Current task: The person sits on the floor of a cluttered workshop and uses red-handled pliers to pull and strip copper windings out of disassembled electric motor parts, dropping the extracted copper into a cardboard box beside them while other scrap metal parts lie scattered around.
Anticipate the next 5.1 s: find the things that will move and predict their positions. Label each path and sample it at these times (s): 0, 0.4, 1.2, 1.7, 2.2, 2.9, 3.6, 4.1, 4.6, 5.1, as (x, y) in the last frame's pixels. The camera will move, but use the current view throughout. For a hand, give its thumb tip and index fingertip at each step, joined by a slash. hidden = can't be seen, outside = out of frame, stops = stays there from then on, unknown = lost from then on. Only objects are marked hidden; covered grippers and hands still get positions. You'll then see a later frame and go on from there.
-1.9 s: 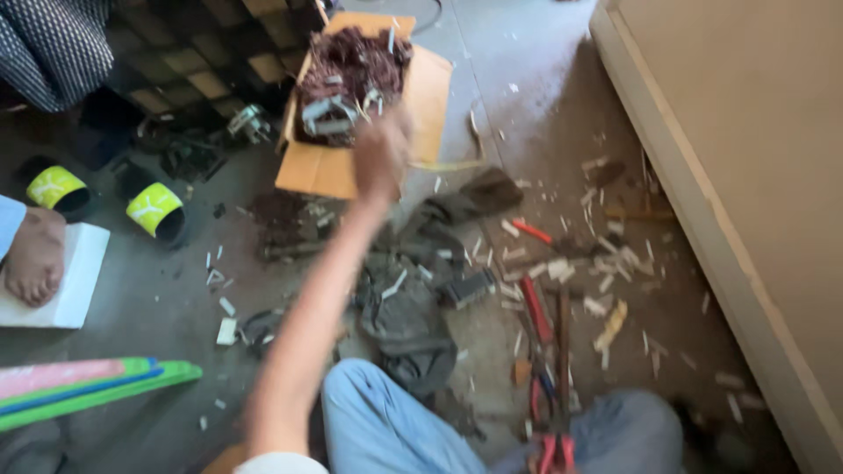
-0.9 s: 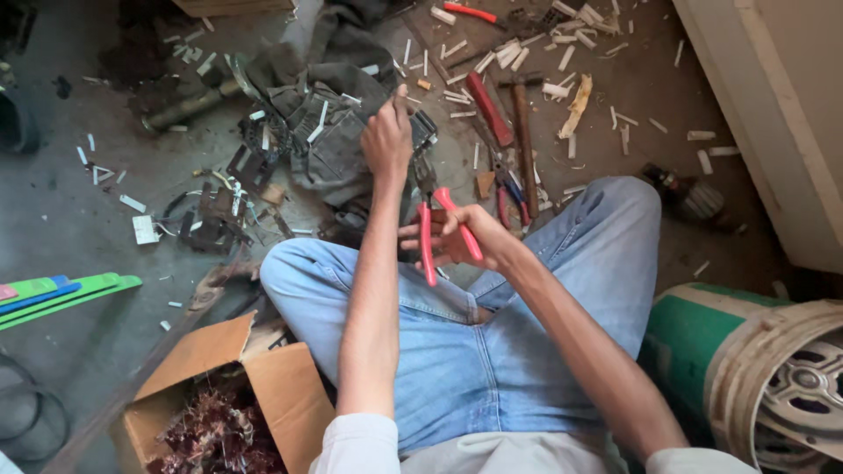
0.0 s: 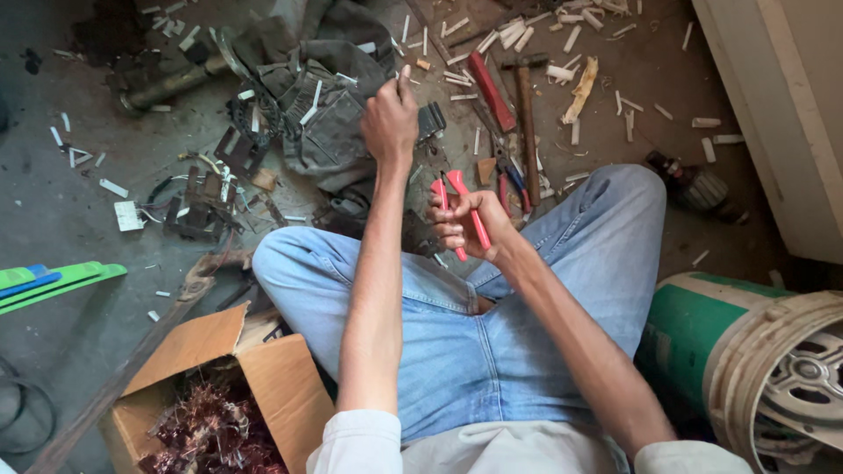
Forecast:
red-handled pliers: (452, 192) (469, 264) (433, 175) (458, 210) (444, 168) (448, 164) (457, 219) (438, 165) (477, 210) (491, 250)
gray motor stator with white slot liners: (425, 121) (419, 99) (419, 98) (420, 98) (420, 96) (420, 99) (419, 101) (419, 101) (440, 130) (457, 172)
left hand: (407, 65)/(405, 86) (396, 47)/(390, 63) (396, 51)/(397, 68) (393, 49)/(395, 68) (395, 52)/(397, 67) (397, 54)/(398, 75) (394, 55)/(394, 71) (389, 51)/(394, 73) (433, 101)/(427, 97) (371, 148)/(364, 141)
right hand: (461, 209)/(441, 200) (478, 296)/(460, 280) (420, 191)/(407, 176) (463, 243)/(430, 215) (457, 200)/(422, 183) (457, 195)/(427, 178) (470, 251)/(438, 229) (444, 194)/(415, 178) (477, 238)/(465, 220) (492, 275)/(484, 262)

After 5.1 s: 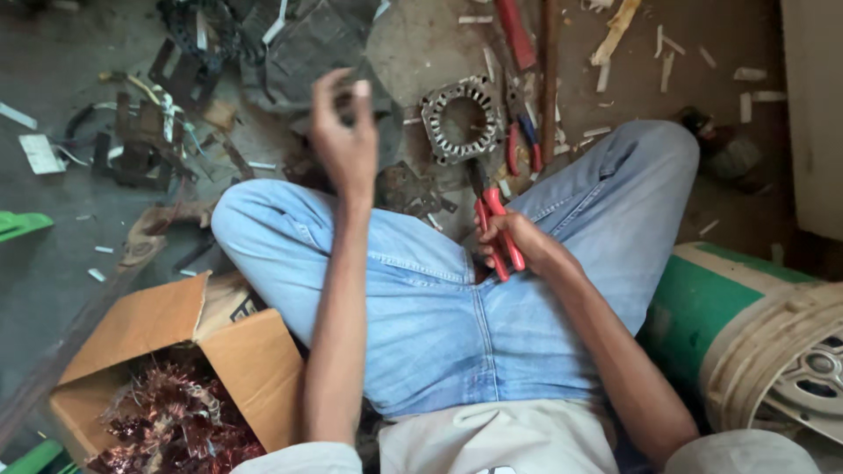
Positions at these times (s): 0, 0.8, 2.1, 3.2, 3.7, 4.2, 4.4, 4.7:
red-handled pliers: (490, 211) (535, 187) (513, 117) stops
gray motor stator with white slot liners: (462, 120) (459, 108) (444, 75) (437, 63) (440, 84) (434, 97) stops
left hand: (357, 82)/(347, 72) (460, 152)/(456, 130) (428, 35)/(427, 66) (414, 17)/(414, 55) (426, 34)/(421, 70) (408, 31)/(397, 83) (395, 19)/(390, 76) (391, 17)/(386, 77)
right hand: (488, 237)/(480, 222) (523, 229)/(514, 189) (438, 114)/(460, 67) (408, 81)/(421, 107) (435, 113)/(440, 135) (448, 149)/(454, 151) (468, 139)/(476, 142) (520, 122)/(550, 100)

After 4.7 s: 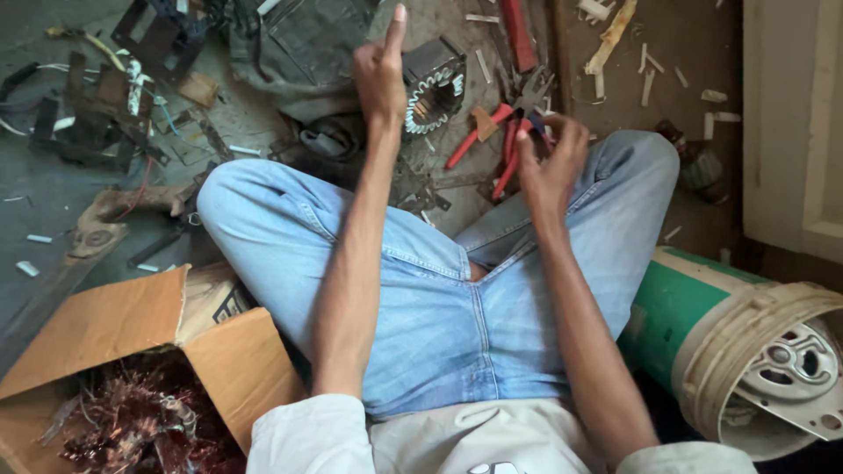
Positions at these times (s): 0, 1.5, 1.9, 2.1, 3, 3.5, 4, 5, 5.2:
red-handled pliers: (510, 121) (510, 121) (510, 121) (510, 121) (510, 121) (510, 121) (510, 121) (543, 209) (476, 227)
gray motor stator with white slot liners: (432, 87) (425, 73) (432, 64) (423, 71) (453, 74) (451, 94) (429, 77) (398, 60) (396, 63)
left hand: (396, 3)/(384, 67) (390, 9)/(392, 58) (399, 8)/(396, 61) (389, 12)/(385, 42) (449, 35)/(424, 29) (428, 34)/(419, 48) (395, 33)/(391, 33) (319, 14)/(357, 22) (311, 15)/(354, 17)
right hand: (516, 123)/(545, 104) (431, 145)/(427, 141) (447, 89)/(438, 111) (430, 91)/(434, 102) (470, 93)/(467, 110) (493, 78)/(499, 97) (509, 101)/(506, 101) (531, 220)/(505, 205) (480, 254)/(442, 208)

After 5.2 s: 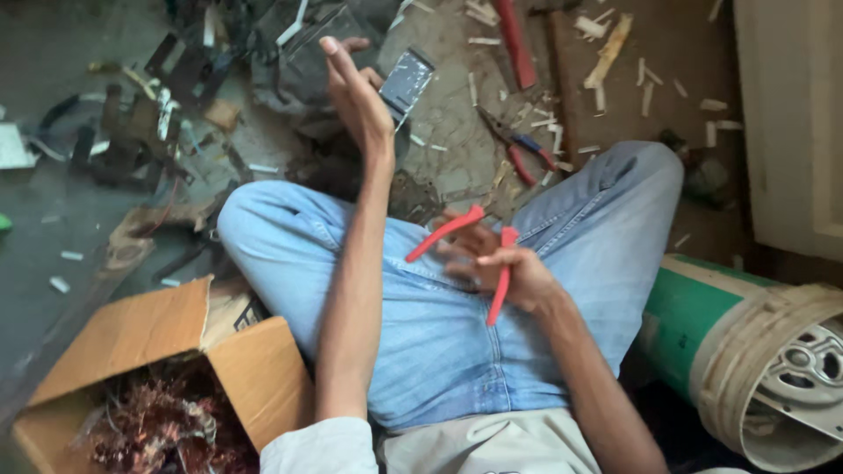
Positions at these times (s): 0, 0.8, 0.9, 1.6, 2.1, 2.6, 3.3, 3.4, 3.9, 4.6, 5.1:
red-handled pliers: (485, 237) (440, 172) (434, 166) (466, 221) (519, 226) (428, 199) (428, 185) (429, 184) (498, 238) (444, 146) (460, 160)
gray motor stator with white slot liners: (404, 84) (417, 72) (417, 72) (390, 69) (390, 74) (405, 76) (407, 77) (406, 76) (396, 70) stops
left hand: (325, 43)/(365, 44) (336, 39)/(386, 50) (336, 39)/(387, 51) (307, 34)/(351, 53) (301, 30)/(348, 53) (328, 30)/(371, 59) (332, 34)/(372, 56) (333, 35)/(372, 60) (328, 26)/(357, 58) (342, 26)/(366, 56) (334, 24)/(360, 51)
right hand: (489, 262)/(451, 220) (426, 173)/(421, 187) (427, 171)/(415, 183) (466, 244)/(461, 237) (528, 256)/(494, 215) (442, 209)/(402, 204) (427, 180)/(404, 194) (431, 171)/(402, 188) (490, 240)/(473, 241) (453, 154)/(421, 148) (457, 177)/(429, 166)

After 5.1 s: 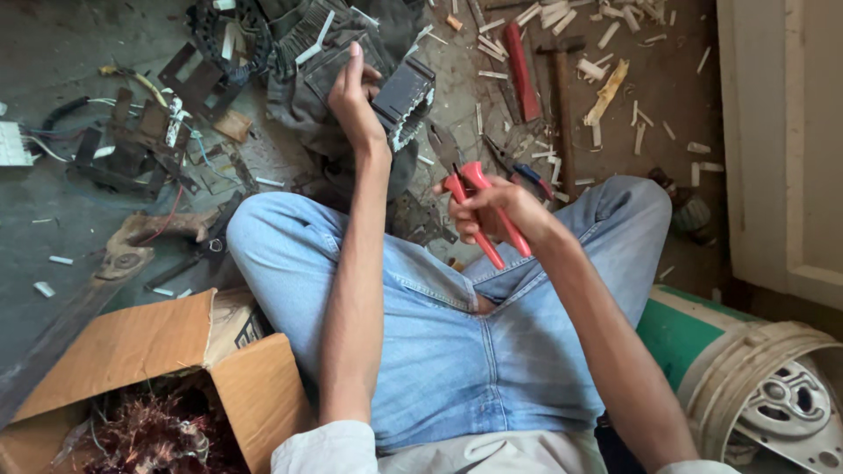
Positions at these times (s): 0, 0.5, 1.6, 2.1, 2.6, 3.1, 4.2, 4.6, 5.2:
red-handled pliers: (468, 187) (464, 157) (484, 178) (460, 271) (444, 186) (449, 189) (453, 179) (457, 244) (466, 177)
left hand: (350, 47)/(373, 74) (356, 47)/(378, 82) (382, 59)/(388, 97) (359, 46)/(370, 91) (374, 47)/(384, 91) (367, 50)/(381, 96) (369, 45)/(377, 87) (364, 48)/(364, 83) (403, 53)/(390, 90)
right hand: (463, 202)/(435, 189) (494, 173)/(425, 170) (514, 197)/(464, 194) (471, 311)/(432, 273) (465, 213)/(430, 182) (447, 215)/(435, 185) (452, 213)/(434, 173) (458, 279)/(433, 229) (491, 197)/(437, 171)

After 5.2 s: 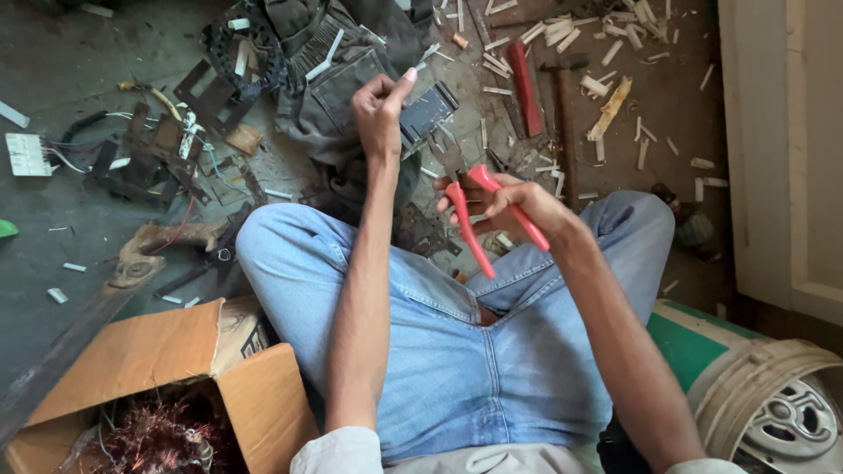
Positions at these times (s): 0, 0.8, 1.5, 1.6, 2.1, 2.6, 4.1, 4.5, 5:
red-handled pliers: (470, 191) (490, 180) (515, 270) (503, 246) (453, 202) (459, 198) (453, 217) stops
left hand: (410, 69)/(397, 105) (420, 79)/(404, 110) (371, 59)/(374, 89) (382, 58)/(383, 93) (421, 69)/(410, 102) (418, 71)/(411, 103) (451, 105)/(423, 111) stops
right hand: (495, 211)/(442, 184) (513, 194)/(453, 185) (523, 305)/(484, 267) (522, 276)/(481, 240) (482, 217)/(429, 203) (478, 217)/(426, 201) (472, 240)/(425, 213) (478, 234)/(427, 209) (469, 235)/(421, 204)

